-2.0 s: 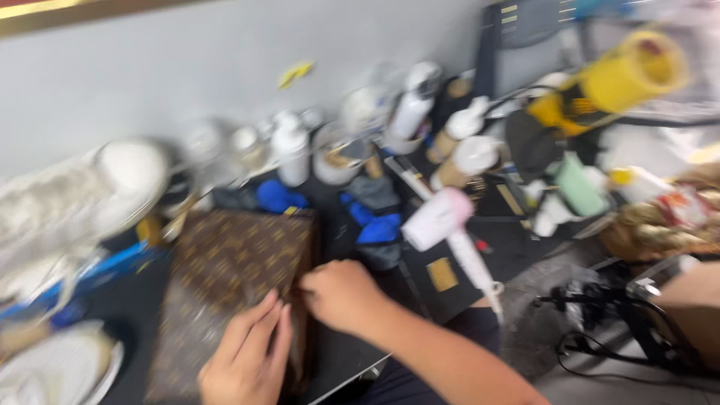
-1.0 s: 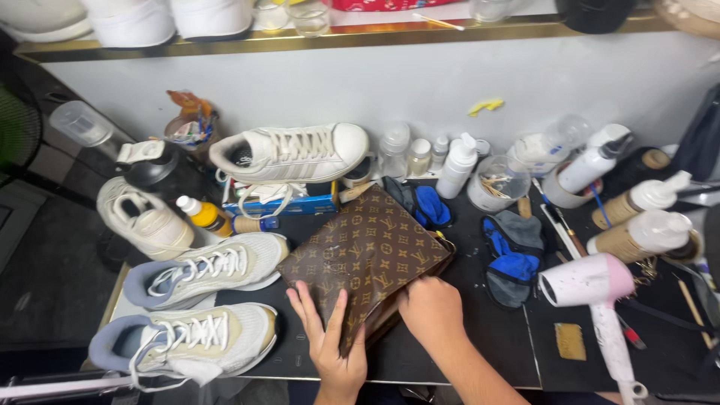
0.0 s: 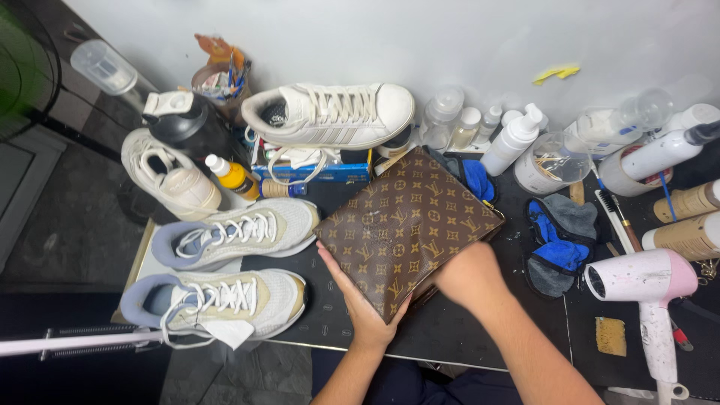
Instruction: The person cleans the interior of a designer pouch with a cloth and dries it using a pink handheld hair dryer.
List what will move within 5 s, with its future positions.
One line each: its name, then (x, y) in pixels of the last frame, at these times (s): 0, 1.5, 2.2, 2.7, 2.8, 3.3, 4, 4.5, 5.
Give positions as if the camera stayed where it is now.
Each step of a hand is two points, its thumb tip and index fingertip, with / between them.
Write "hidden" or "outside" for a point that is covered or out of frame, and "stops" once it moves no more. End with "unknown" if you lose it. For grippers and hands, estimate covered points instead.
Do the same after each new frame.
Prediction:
brown monogram pouch: (405, 231) (416, 223) stops
left hand: (417, 287)/(318, 250) (429, 297)/(331, 242) (428, 299)/(330, 246) (429, 304)/(330, 244) (429, 303)/(331, 244) (428, 303)/(332, 243) (425, 303)/(329, 243) stops
right hand: (429, 264)/(429, 249) (427, 315)/(418, 311) (434, 320)/(424, 301) (465, 278)/(463, 260) (473, 270)/(471, 257) (392, 255)/(384, 237) (418, 285)/(419, 282) (432, 308)/(423, 293) (439, 320)/(428, 306)

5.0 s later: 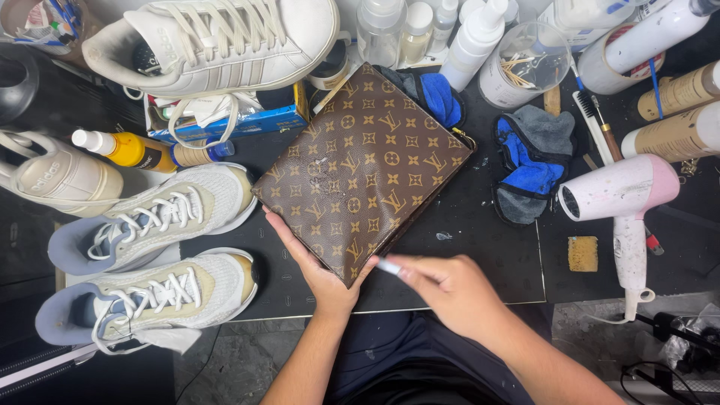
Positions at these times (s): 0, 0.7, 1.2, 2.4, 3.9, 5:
brown monogram pouch: (361, 172) (360, 172) (362, 171) (360, 169) (358, 147) (361, 143)
left hand: (384, 257)/(267, 216) (384, 258)/(269, 213) (389, 257)/(270, 214) (384, 258)/(268, 213) (336, 224)/(265, 193) (332, 222)/(270, 196)
right hand: (405, 273)/(392, 259) (391, 285)/(379, 272) (443, 214)/(437, 202) (387, 170)/(389, 156) (386, 185)/(384, 182) (381, 155)/(384, 151)

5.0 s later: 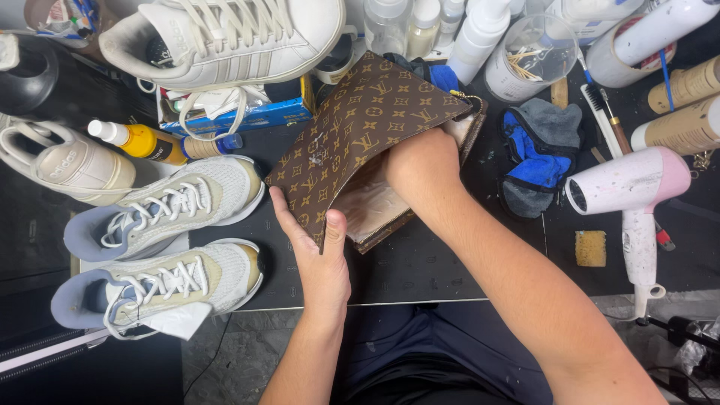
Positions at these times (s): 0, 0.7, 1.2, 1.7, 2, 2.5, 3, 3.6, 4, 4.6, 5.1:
brown monogram pouch: (366, 137) (365, 133) (365, 135) (367, 137) (367, 138) (369, 137) (375, 145) (373, 150) (380, 143) (376, 147) (369, 212)
white toothbrush: hidden hidden hidden hidden hidden hidden hidden (464, 210) (493, 223) (488, 203) (534, 155)
left hand: (336, 214)/(277, 189) (340, 217)/(274, 187) (346, 212)/(278, 187) (339, 216)/(279, 188) (348, 222)/(280, 188) (359, 222)/(279, 190) (360, 232)/(280, 201) (370, 229)/(300, 185) (374, 217)/(360, 187) (366, 217)/(353, 192) (326, 271)/(318, 254)
right hand: (386, 150)/(389, 147) (388, 180)/(386, 178) (424, 132)/(425, 133) (393, 152)/(393, 140) (414, 154)/(422, 153) (365, 176)/(365, 165) (396, 178)/(391, 157) (478, 227)/(471, 196) (502, 243)/(498, 211) (481, 223)/(477, 194) (519, 182)/(523, 174)

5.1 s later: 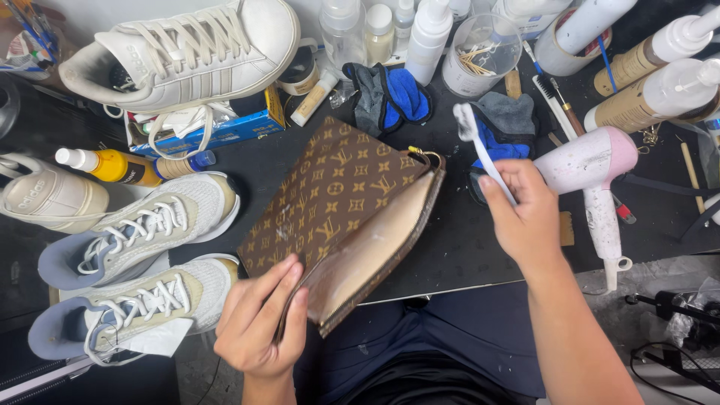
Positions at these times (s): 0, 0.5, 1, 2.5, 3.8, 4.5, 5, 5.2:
brown monogram pouch: (340, 219) (341, 231) (344, 236) (344, 213) (346, 187) (347, 187) (348, 185) (338, 186)
white toothbrush: (483, 153) (456, 117) (380, 117) (308, 117) stops
blue and gray cloth: (388, 97) (388, 97) (388, 97) (458, 102) hidden (393, 241) hidden hidden
left hand: (301, 280)/(292, 263) (293, 295)/(281, 277) (312, 310)/(301, 298) (334, 291)/(315, 291) (368, 259)/(353, 260) (342, 262)/(325, 267) (332, 268)/(311, 268) (326, 270)/(247, 236)
right hand: (485, 179)/(490, 172) (465, 141)/(470, 137) (416, 133)/(412, 117) (494, 138)/(506, 125) (383, 237)/(379, 219) (414, 224)/(399, 217) (339, 198)/(330, 181) (340, 202)/(331, 187)

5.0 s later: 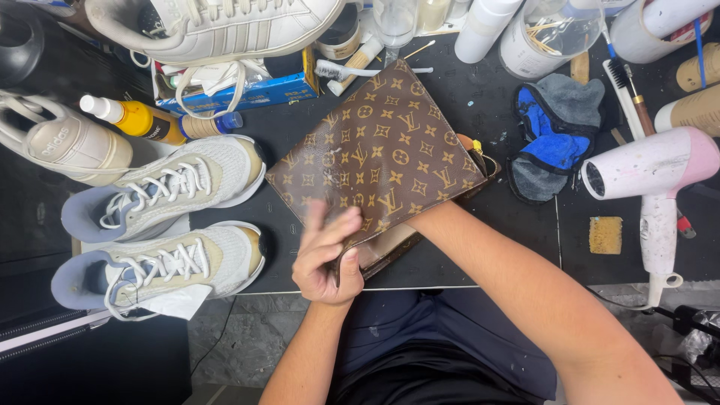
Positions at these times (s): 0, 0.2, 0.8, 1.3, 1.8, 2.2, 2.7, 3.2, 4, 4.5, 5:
brown monogram pouch: (380, 158) (370, 158) (371, 154) (375, 155) (370, 156) (370, 156) (374, 159) (391, 141) (396, 135) (393, 130) (386, 135)
blue and gray cloth: hidden hidden hidden hidden (367, 240) (375, 242) (404, 246) (441, 234) (433, 228) (441, 236) (420, 222)
left hand: (356, 245)/(334, 243) (351, 247)/(270, 203) (355, 251)/(266, 190) (352, 253)/(271, 184) (339, 269)/(260, 189) (337, 266)/(260, 190) (322, 271)/(253, 192) (327, 268)/(287, 220) (389, 235)/(389, 228) (455, 268)/(427, 209) (411, 224)/(392, 207)
right hand: (366, 171)/(357, 153) (366, 175)/(358, 159) (342, 167)/(338, 153) (355, 212)/(357, 209) (376, 221)/(367, 218) (377, 222)/(361, 225) (404, 217)/(391, 211) (434, 217)/(416, 215) (452, 214)/(426, 189) (437, 208)/(424, 182) (477, 208)/(475, 181)

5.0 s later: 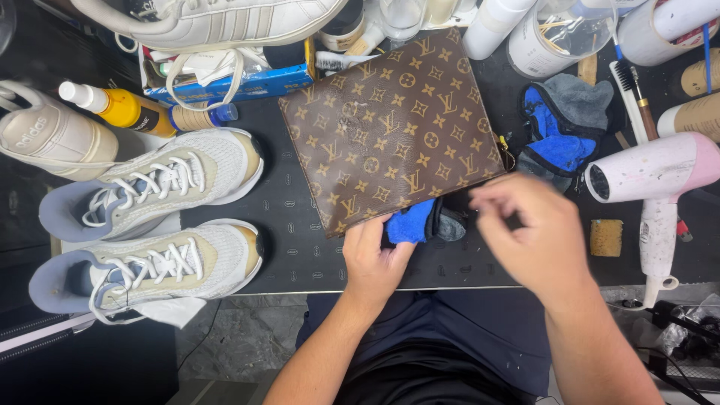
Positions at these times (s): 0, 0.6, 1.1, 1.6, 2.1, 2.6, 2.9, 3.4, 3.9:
brown monogram pouch: (390, 132) (368, 136) (374, 127) (368, 124) (369, 126) (373, 127) (372, 128) (365, 128) (374, 125)
blue and gray cloth: (423, 223) (387, 185) hidden hidden hidden hidden hidden (441, 183) (402, 167)
left hand: (412, 224)/(394, 206) (372, 195)/(358, 182) (410, 102)/(402, 102) (409, 107)/(406, 107) (410, 110)/(410, 112) (432, 119)/(433, 122) (433, 147)/(432, 150) (431, 172)/(429, 171) (377, 158)/(375, 149)
right hand: (482, 210)/(481, 183) (456, 151)/(457, 121) (454, 145)/(458, 130) (436, 153)/(462, 72) (442, 141)/(455, 76) (441, 150)/(448, 88) (443, 149)/(447, 84) (439, 163)/(441, 90) (451, 121)/(474, 52)

